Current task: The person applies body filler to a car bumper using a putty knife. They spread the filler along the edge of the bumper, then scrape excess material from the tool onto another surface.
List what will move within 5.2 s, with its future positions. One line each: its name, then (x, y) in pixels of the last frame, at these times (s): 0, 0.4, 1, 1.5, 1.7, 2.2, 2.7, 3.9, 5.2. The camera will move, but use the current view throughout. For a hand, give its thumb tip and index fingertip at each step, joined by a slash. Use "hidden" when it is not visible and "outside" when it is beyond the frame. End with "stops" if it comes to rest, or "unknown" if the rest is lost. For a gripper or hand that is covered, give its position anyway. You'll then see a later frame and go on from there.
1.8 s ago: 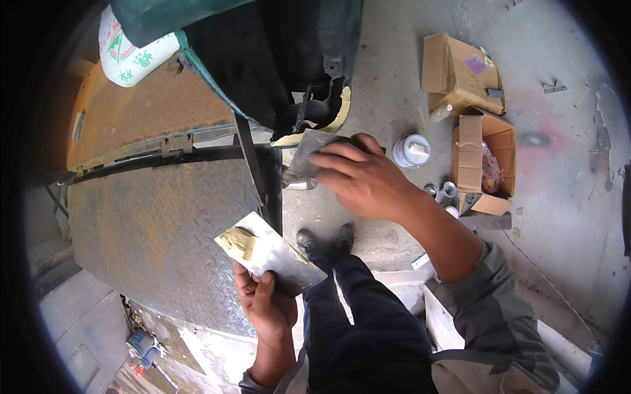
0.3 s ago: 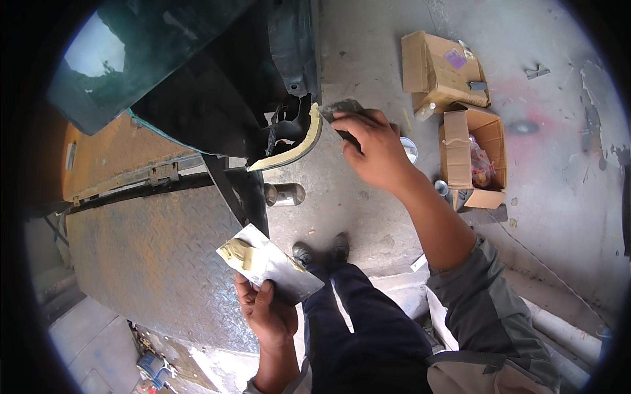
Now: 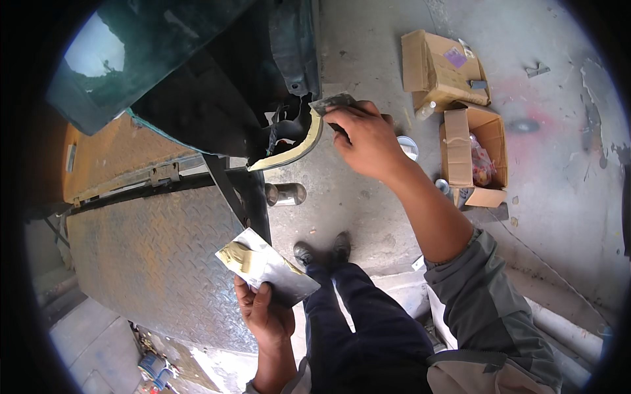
metal putty scraper with black grip: (336, 107) (331, 135) (321, 252) (335, 118) (330, 112) (327, 148) (336, 218) (284, 169) (284, 177)
metal plate with yellow body filler: (266, 267) (266, 269) (259, 257) (272, 259) (276, 256) (268, 242) (267, 220) (226, 276) (223, 285)
left hand: (267, 288)/(242, 261) (267, 290)/(243, 263) (259, 278)/(235, 248) (272, 281)/(249, 250) (275, 278)/(252, 246) (269, 262)/(242, 232) (269, 244)/(238, 214) (226, 295)/(201, 267) (223, 305)/(200, 276)
right hand: (341, 138)/(329, 122) (336, 170)/(325, 151) (341, 275)/(328, 259) (340, 138)/(334, 120) (337, 132)/(328, 116) (333, 177)/(325, 159) (349, 243)/(341, 224) (272, 193)/(270, 192) (269, 199)/(269, 191)

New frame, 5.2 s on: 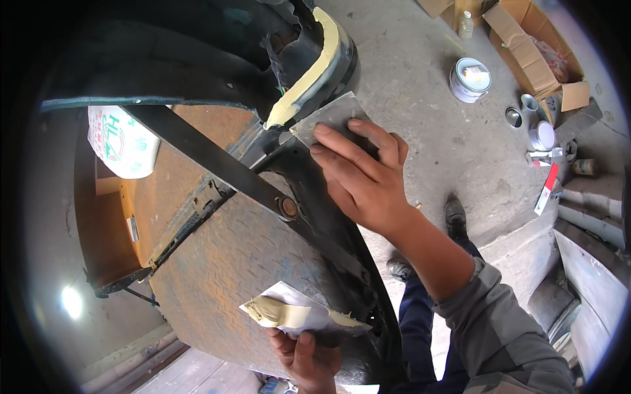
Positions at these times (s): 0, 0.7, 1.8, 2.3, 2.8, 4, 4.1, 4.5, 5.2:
metal putty scraper with black grip: (335, 125) (322, 128) (317, 113) (313, 113) (314, 111) (389, 277) (392, 246) (365, 148) (304, 132)
metal plate with yellow body filler: (303, 311) (304, 312) (306, 310) (303, 310) (303, 308) (301, 286) (298, 288) (322, 308) (347, 325)
left hand: (306, 340)/(267, 306) (309, 341)/(268, 304) (307, 338)/(272, 308) (309, 339)/(272, 305) (312, 340)/(275, 305) (304, 320)/(265, 275) (303, 321)/(260, 279) (329, 335)/(288, 308) (359, 352)/(315, 326)
right hand: (328, 167)/(321, 153) (316, 171)/(308, 162) (311, 151)/(309, 148) (307, 152)/(307, 150) (310, 151)/(308, 149) (412, 310)/(397, 299) (419, 272)/(404, 261) (389, 187)/(381, 182) (341, 165)/(335, 161)

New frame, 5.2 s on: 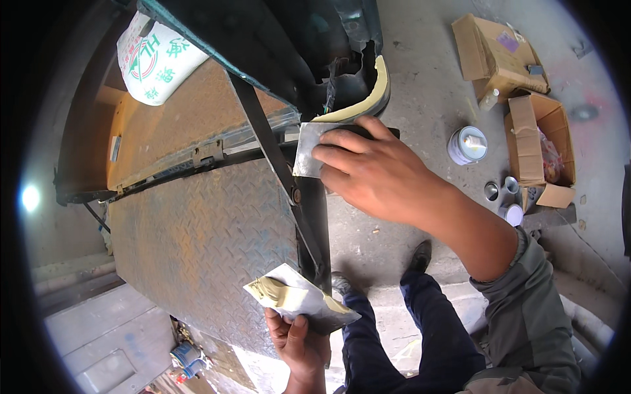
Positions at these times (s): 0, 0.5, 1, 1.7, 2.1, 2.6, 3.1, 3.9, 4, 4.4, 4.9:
metal putty scraper with black grip: (325, 147) (371, 130) (411, 191) (334, 130) (350, 122) (392, 125) (385, 139) (396, 111) (407, 123) (432, 174) (427, 179)
metal plate with yellow body filler: (300, 298) (303, 289) (333, 258) (390, 233) (389, 236) (367, 236) (350, 233) (356, 230) (350, 230) (353, 208) (363, 201)
left hand: (303, 322)/(274, 292) (305, 315)/(276, 281) (343, 284)/(307, 256) (388, 245)/(379, 228) (387, 248)/(378, 230) (372, 253)/(349, 231) (358, 253)/(324, 233) (362, 250)/(332, 227) (359, 248)/(328, 225) (364, 231)/(326, 212) (374, 225)/(341, 207)
right hand: (341, 181)/(338, 176) (393, 172)/(384, 159) (426, 217)/(418, 206) (352, 161)/(349, 155) (366, 152)/(365, 147) (408, 159)/(403, 151) (400, 169)/(390, 164) (404, 144)/(394, 132) (420, 160)/(408, 147) (436, 198)/(431, 182) (432, 207)/(423, 197)

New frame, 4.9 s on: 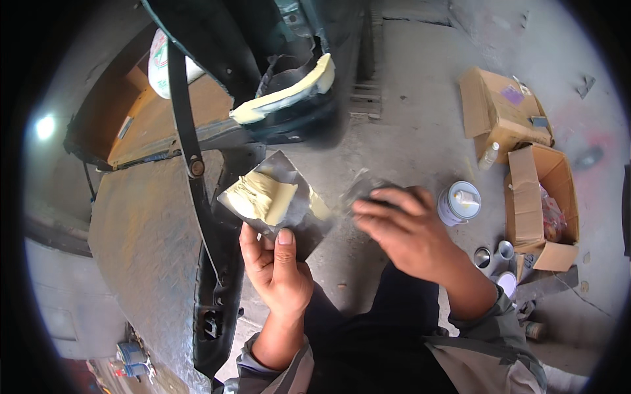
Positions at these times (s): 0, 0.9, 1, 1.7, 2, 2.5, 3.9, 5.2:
metal putty scraper with black grip: (372, 197) (362, 142) (345, 128) (300, 116) (305, 117) (319, 106) (338, 88) (417, 194)
metal plate with yellow body filler: (277, 203) (215, 245) (208, 246) (196, 241) (198, 240) (195, 243) (189, 247) (272, 151)
left hand: (284, 234)/(252, 204) (227, 279)/(194, 255) (216, 277)/(186, 256) (203, 270)/(175, 253) (204, 269)/(176, 253) (198, 267)/(170, 255) (195, 271)/(164, 256) (251, 209)/(219, 146)
right hand: (377, 236)/(364, 220) (356, 181)/(351, 160) (338, 166)/(333, 146) (290, 149)/(279, 134) (296, 151)/(285, 135) (310, 144)/(301, 129) (343, 120)/(333, 101) (413, 262)/(387, 228)

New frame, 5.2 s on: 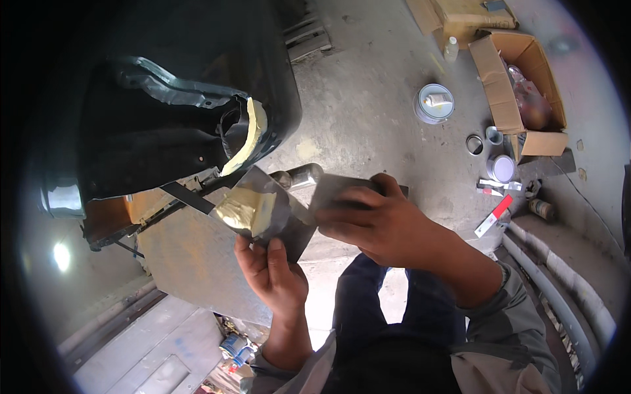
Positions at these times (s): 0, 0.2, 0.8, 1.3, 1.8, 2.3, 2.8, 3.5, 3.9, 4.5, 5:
metal putty scraper with black grip: (343, 197) (334, 173) (273, 100) (269, 102) (271, 110) (271, 138) (260, 183) (270, 103) (273, 134) (292, 206) (282, 202)
metal plate with yellow body filler: (264, 211) (237, 231) (263, 244) (265, 239) (262, 244) (247, 246) (238, 221) (240, 226) (233, 218) (230, 211) (221, 207)
left hand: (273, 243)/(241, 224) (255, 260)/(221, 241) (268, 268)/(243, 247) (270, 265)/(245, 243) (264, 270)/(239, 249) (249, 270)/(224, 248) (235, 245)/(222, 216) (236, 249)/(218, 219) (227, 243)/(212, 213) (226, 235)/(210, 207) (225, 237)/(199, 216)
right hand: (349, 236)/(330, 226) (348, 196)/(326, 174) (282, 109)/(269, 96) (280, 113)/(267, 103) (281, 123)/(269, 111) (275, 160)/(267, 136) (280, 218)/(266, 191) (282, 117)/(271, 102) (279, 159)/(269, 134) (303, 228)/(288, 208) (295, 227)/(274, 209)

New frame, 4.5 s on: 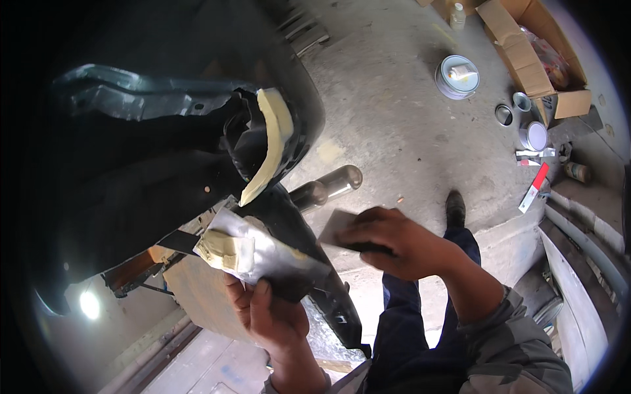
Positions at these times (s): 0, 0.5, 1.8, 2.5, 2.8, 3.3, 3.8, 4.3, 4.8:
metal putty scraper with black grip: (345, 231) (329, 228) (299, 148) (286, 176) (282, 181) (291, 310) (292, 163) (289, 178) (308, 308)
metal plate with yellow body filler: (260, 254) (246, 250) (253, 279) (235, 300) (239, 292) (244, 281) (238, 294) (239, 295) (251, 286)
left hand: (262, 288)/(232, 253) (261, 288)/(220, 268) (264, 307)/(224, 288) (243, 323)/(207, 302) unknown
right hand: (365, 257)/(341, 236) (352, 256)/(322, 241) (314, 178)/(297, 144) (280, 212)/(274, 182) (275, 220)/(267, 192) (322, 318)/(303, 301) (294, 204)/(281, 188) (284, 208)/(272, 202) (336, 317)/(319, 305)

